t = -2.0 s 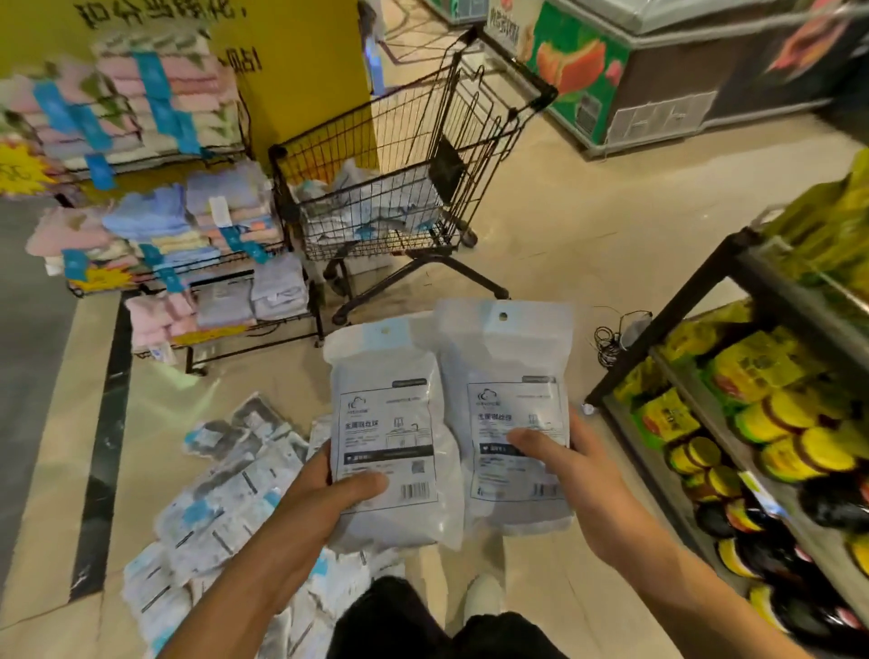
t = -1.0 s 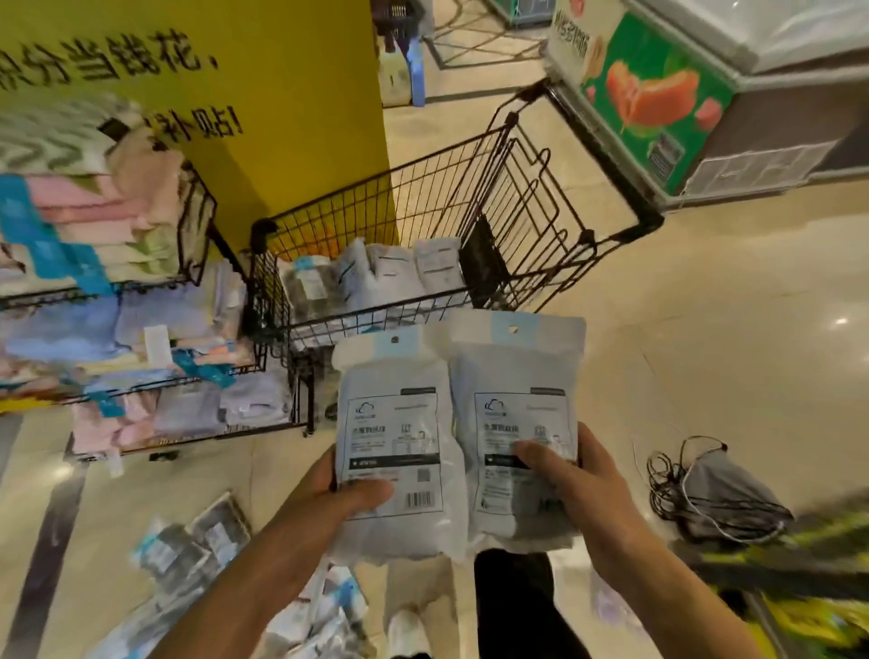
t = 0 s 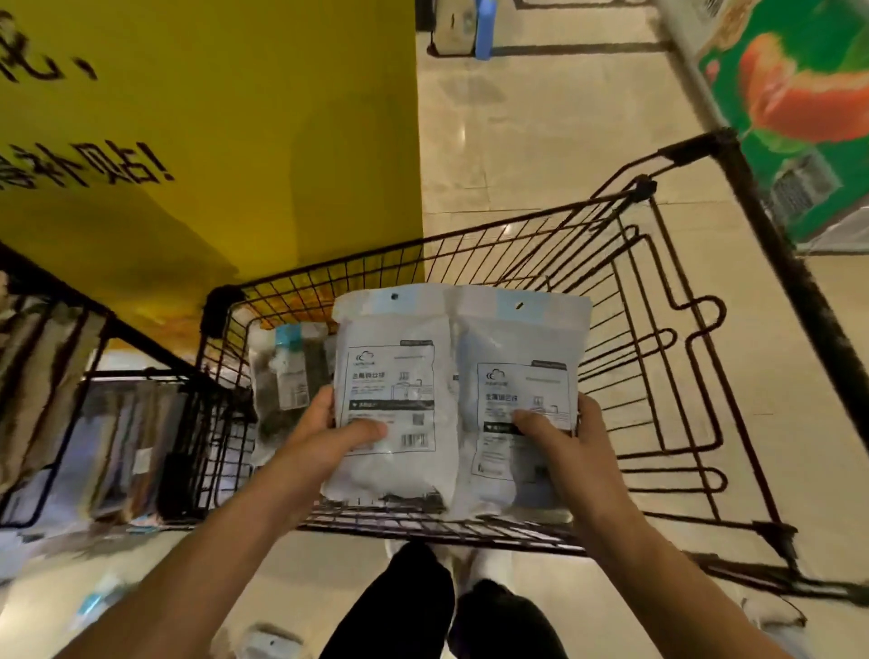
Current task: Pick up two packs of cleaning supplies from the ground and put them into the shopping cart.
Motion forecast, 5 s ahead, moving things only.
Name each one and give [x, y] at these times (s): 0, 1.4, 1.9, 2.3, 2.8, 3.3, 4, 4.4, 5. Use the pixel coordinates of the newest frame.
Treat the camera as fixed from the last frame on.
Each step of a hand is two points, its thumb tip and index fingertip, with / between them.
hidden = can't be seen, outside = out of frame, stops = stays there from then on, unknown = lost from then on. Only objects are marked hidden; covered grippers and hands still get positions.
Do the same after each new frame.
white pack of steel wool balls: [391, 398] [410, 371] [412, 363] stops
white pack of steel wool balls: [520, 404] [480, 380] [480, 365] stops
left hand: [382, 430]/[376, 388] [418, 389]/[386, 358] [381, 433]/[359, 391] [304, 517]/[293, 491] outside outside unknown
right hand: [518, 415]/[546, 394] [488, 369]/[531, 352] [493, 445]/[505, 413] [507, 446]/[498, 430] [341, 655]/[355, 651] outside outside outside outside

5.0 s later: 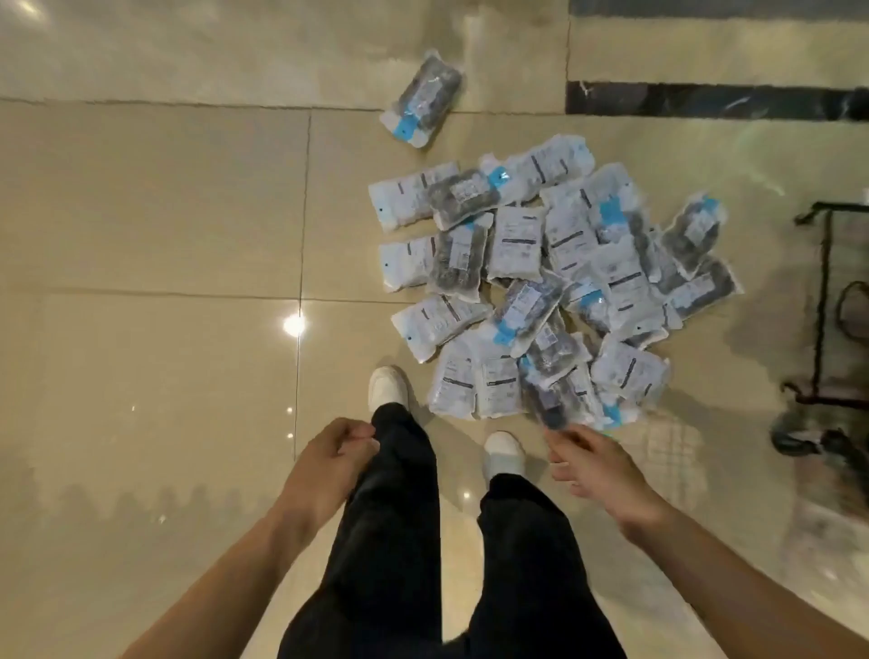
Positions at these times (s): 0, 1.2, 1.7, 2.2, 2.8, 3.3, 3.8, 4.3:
white pack of steel wool balls: [441, 322] [441, 329] [436, 377] [478, 517] outside outside outside outside
white pack of steel wool balls: [497, 376] [488, 382] [494, 420] [594, 605] outside hidden hidden hidden
left hand: [376, 442]/[379, 434] [444, 330]/[433, 322] [440, 383]/[438, 368] [481, 548]/[503, 488] outside unknown
right hand: [546, 432]/[545, 444] [487, 375]/[506, 386] [489, 417]/[503, 419] [575, 615]/[598, 588] outside unknown

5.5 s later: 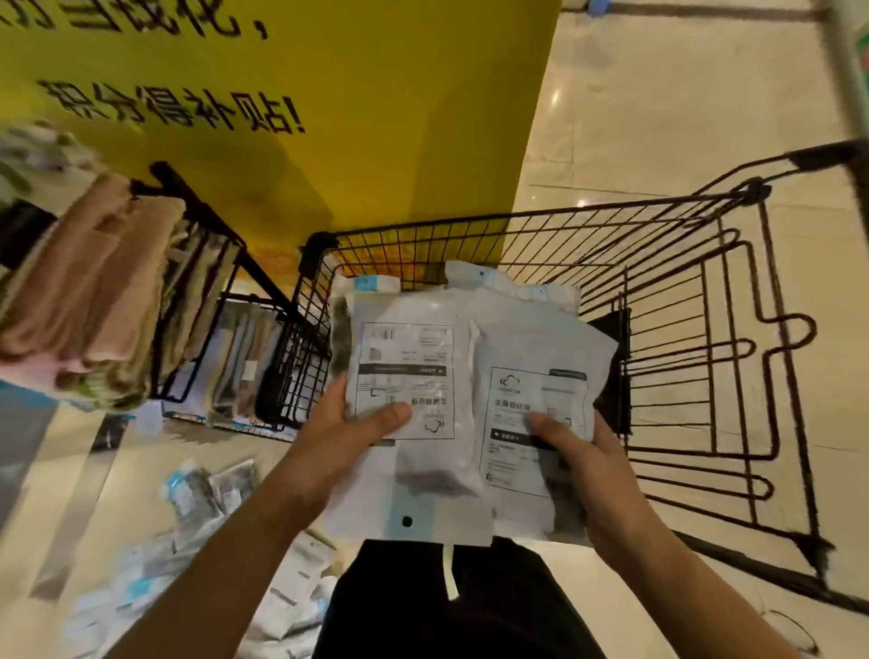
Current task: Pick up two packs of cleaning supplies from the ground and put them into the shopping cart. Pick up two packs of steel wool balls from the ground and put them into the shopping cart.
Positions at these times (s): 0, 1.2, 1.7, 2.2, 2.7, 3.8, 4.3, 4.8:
white pack of steel wool balls: [407, 412] [357, 330] [358, 339] stops
white pack of steel wool balls: [535, 419] [423, 329] [418, 338] stops
left hand: [404, 419]/[394, 376] [360, 332]/[346, 315] [362, 392]/[352, 353] [316, 604]/[291, 526] outside outside outside outside
right hand: [533, 421]/[541, 400] [414, 322]/[443, 318] [430, 375]/[449, 369] [454, 482]/[459, 463] [335, 657]/[340, 632] outside outside outside

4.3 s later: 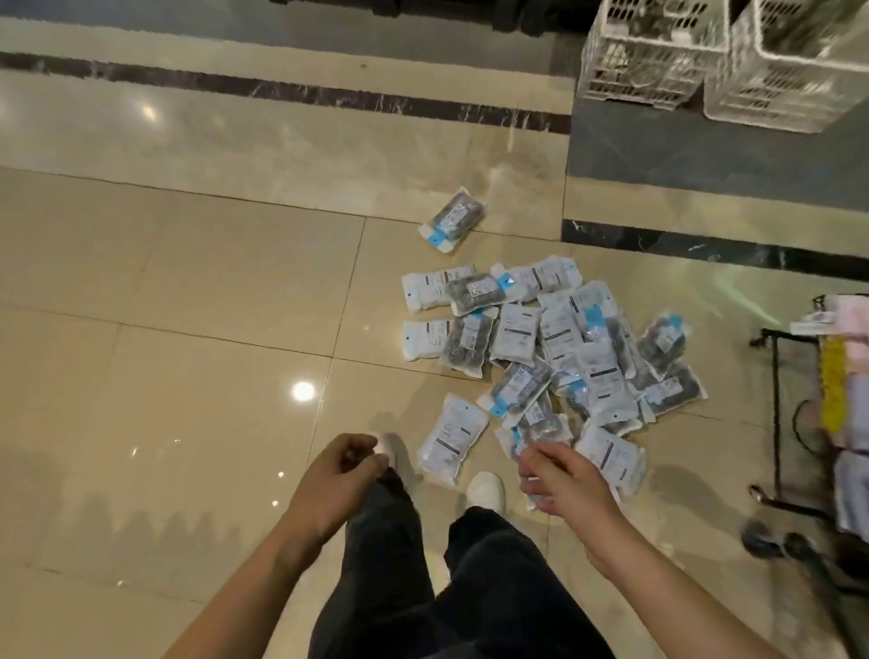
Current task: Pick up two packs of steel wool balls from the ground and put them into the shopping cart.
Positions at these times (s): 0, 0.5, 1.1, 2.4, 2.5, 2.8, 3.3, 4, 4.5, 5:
clear pack of steel wool balls: [470, 341] [470, 341] [465, 337] [500, 369] [509, 381] [573, 380] [604, 332] outside outside outside
clear pack of steel wool balls: [516, 390] [516, 390] [517, 388] [568, 459] [594, 470] [679, 489] [687, 507] outside outside outside
left hand: [390, 455]/[382, 443] [461, 349]/[458, 340] [470, 344]/[445, 327] [485, 394]/[495, 368] [494, 408]/[507, 376] [546, 411]/[564, 366] [559, 357]/[597, 323] outside outside outside
right hand: [525, 449]/[521, 451] [516, 386]/[517, 390] [517, 375]/[536, 394] [563, 451]/[593, 438] [589, 463]/[622, 447] [686, 491]/[710, 476] [693, 498]/[734, 497] outside outside outside

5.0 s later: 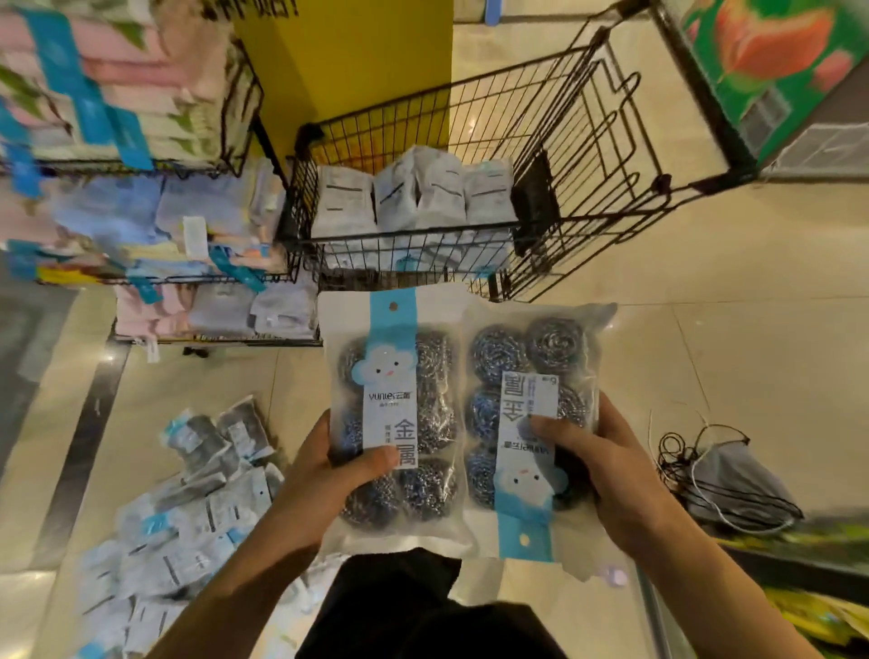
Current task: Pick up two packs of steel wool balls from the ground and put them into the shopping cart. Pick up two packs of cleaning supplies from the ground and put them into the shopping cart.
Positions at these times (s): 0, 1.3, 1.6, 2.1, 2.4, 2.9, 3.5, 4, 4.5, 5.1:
clear pack of steel wool balls: [392, 421] [442, 167] [440, 176] [444, 191] stops
clear pack of steel wool balls: [530, 432] [512, 183] [500, 194] [498, 213] [496, 199] stops
left hand: [406, 466]/[379, 416] [447, 143]/[436, 149] [442, 157]/[435, 158] [446, 176]/[434, 172] [449, 178]/[423, 158] [400, 150]/[391, 142] [408, 212]/[394, 199] [377, 468]/[363, 463] outside outside
right hand: [531, 433]/[537, 395] [509, 156]/[522, 148] [497, 170]/[510, 162] [495, 190]/[509, 183] [494, 171]/[514, 171] [474, 96]/[478, 104] [452, 153]/[453, 156] [400, 314]/[403, 318] outside/[300, 650] outside

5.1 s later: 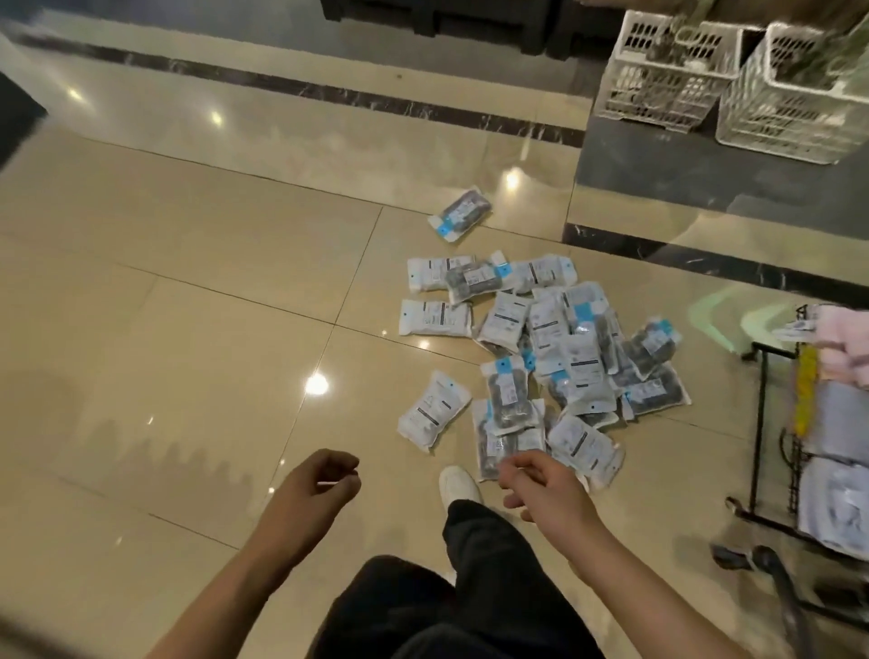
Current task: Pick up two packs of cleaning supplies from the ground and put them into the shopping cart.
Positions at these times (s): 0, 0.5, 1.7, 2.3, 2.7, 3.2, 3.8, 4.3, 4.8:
white pack of steel wool balls: [433, 410] [433, 410] [434, 414] [422, 371] [428, 338] [531, 319] [685, 388] outside outside
clear pack of steel wool balls: [509, 394] [509, 394] [497, 399] [485, 405] [524, 422] [660, 476] [716, 651] outside outside
left hand: [354, 480]/[360, 467] [392, 367]/[394, 360] [438, 409]/[426, 398] [426, 378]/[429, 371] [435, 346]/[438, 335] [539, 292]/[540, 315] [742, 390]/[725, 383] outside outside
right hand: [500, 463]/[498, 465] [471, 393]/[471, 396] [486, 395]/[509, 404] [474, 403]/[502, 410] [503, 426]/[536, 424] [635, 465]/[691, 477] [698, 622]/outside outside outside

